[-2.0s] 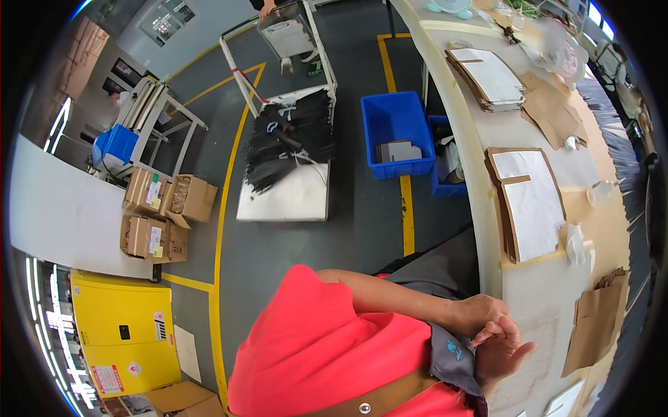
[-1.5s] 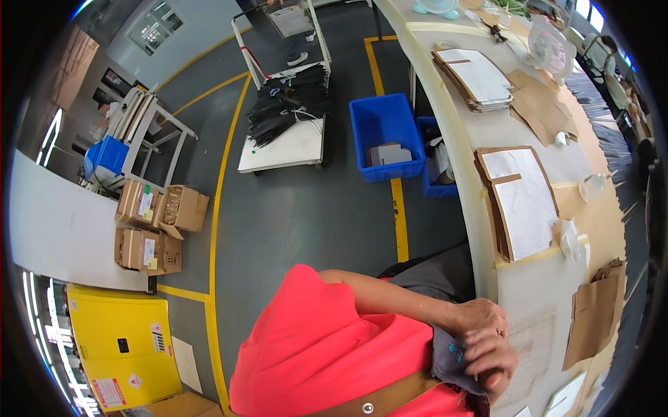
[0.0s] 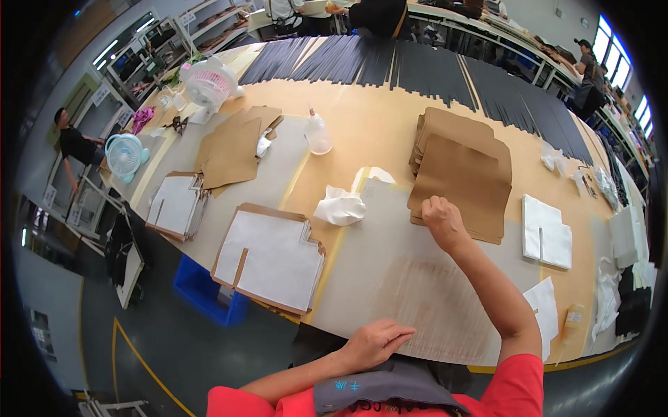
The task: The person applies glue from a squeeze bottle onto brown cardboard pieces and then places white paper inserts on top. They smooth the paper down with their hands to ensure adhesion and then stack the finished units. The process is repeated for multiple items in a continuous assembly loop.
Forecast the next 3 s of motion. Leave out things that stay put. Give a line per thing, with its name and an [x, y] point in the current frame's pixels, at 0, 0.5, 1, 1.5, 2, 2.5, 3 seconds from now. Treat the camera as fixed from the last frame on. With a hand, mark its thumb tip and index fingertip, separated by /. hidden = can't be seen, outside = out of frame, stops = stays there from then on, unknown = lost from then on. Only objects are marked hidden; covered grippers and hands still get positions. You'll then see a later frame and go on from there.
brown notched cardboard piece: [461, 188] [462, 186] [466, 184] [473, 185] [471, 236] [432, 303] [435, 303]
left hand: [405, 339]/[412, 331] [411, 346]/[418, 339] [415, 280]/[416, 268] [450, 170]/[451, 159] [457, 238]/[466, 224] [404, 292]/[404, 256] [409, 305]/[418, 277]
right hand: [435, 216]/[430, 215] [434, 212]/[432, 212] [455, 184]/[454, 184] [461, 229]/[464, 218] [523, 249]/[517, 234] [476, 309]/[485, 296] [488, 308]/[511, 287]

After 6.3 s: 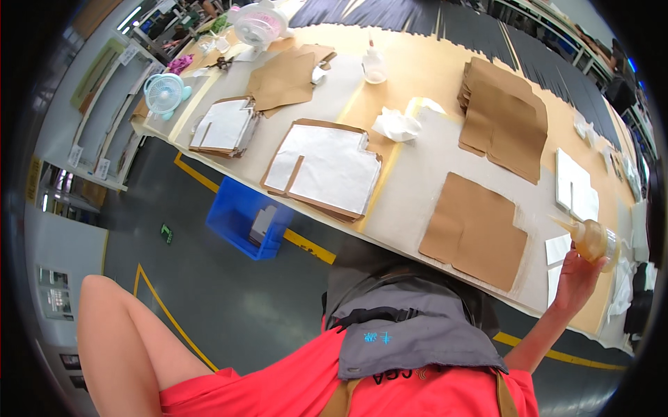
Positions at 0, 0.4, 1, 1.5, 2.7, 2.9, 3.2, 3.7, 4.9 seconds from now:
amber glue squeeze bottle: [593, 242] [565, 234] [509, 197] [486, 199] [519, 225] [528, 230] [543, 231] [546, 243] [581, 272]
right hand: [601, 260]/[596, 232] [572, 254]/[565, 231] [492, 232]/[532, 200] [460, 242]/[504, 199] [489, 256]/[536, 231] [497, 258]/[546, 239] [521, 255]/[563, 244] [532, 264]/[566, 256] [586, 289]/[578, 267]

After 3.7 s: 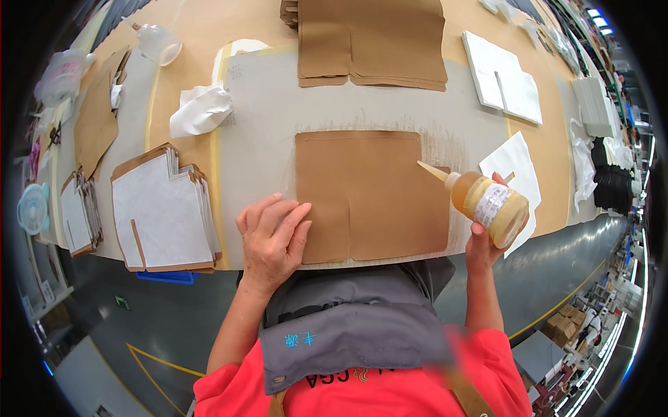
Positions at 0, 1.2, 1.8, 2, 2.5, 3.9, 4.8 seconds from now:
amber glue squeeze bottle: [487, 205] [536, 191] [532, 196] [531, 195] [511, 201] [508, 252] [489, 262]
left hand: [304, 222]/[305, 208] [310, 217]/[311, 206] [305, 213]/[306, 204] [291, 217]/[293, 208] stops
right hand: [469, 228]/[517, 191] [548, 206]/[531, 176] [551, 213]/[536, 187] [548, 216]/[537, 185] [511, 217]/[528, 182] [510, 270]/[528, 232] [496, 279]/[502, 246]

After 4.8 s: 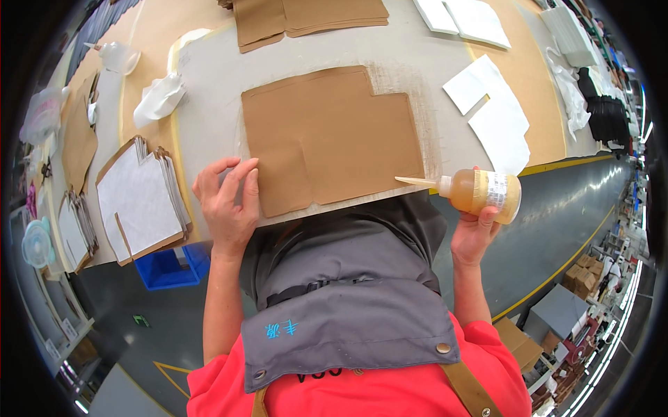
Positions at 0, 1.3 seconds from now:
amber glue squeeze bottle: [482, 194] [398, 141]
right hand: [492, 209]/[494, 176] [384, 189]/[421, 96]

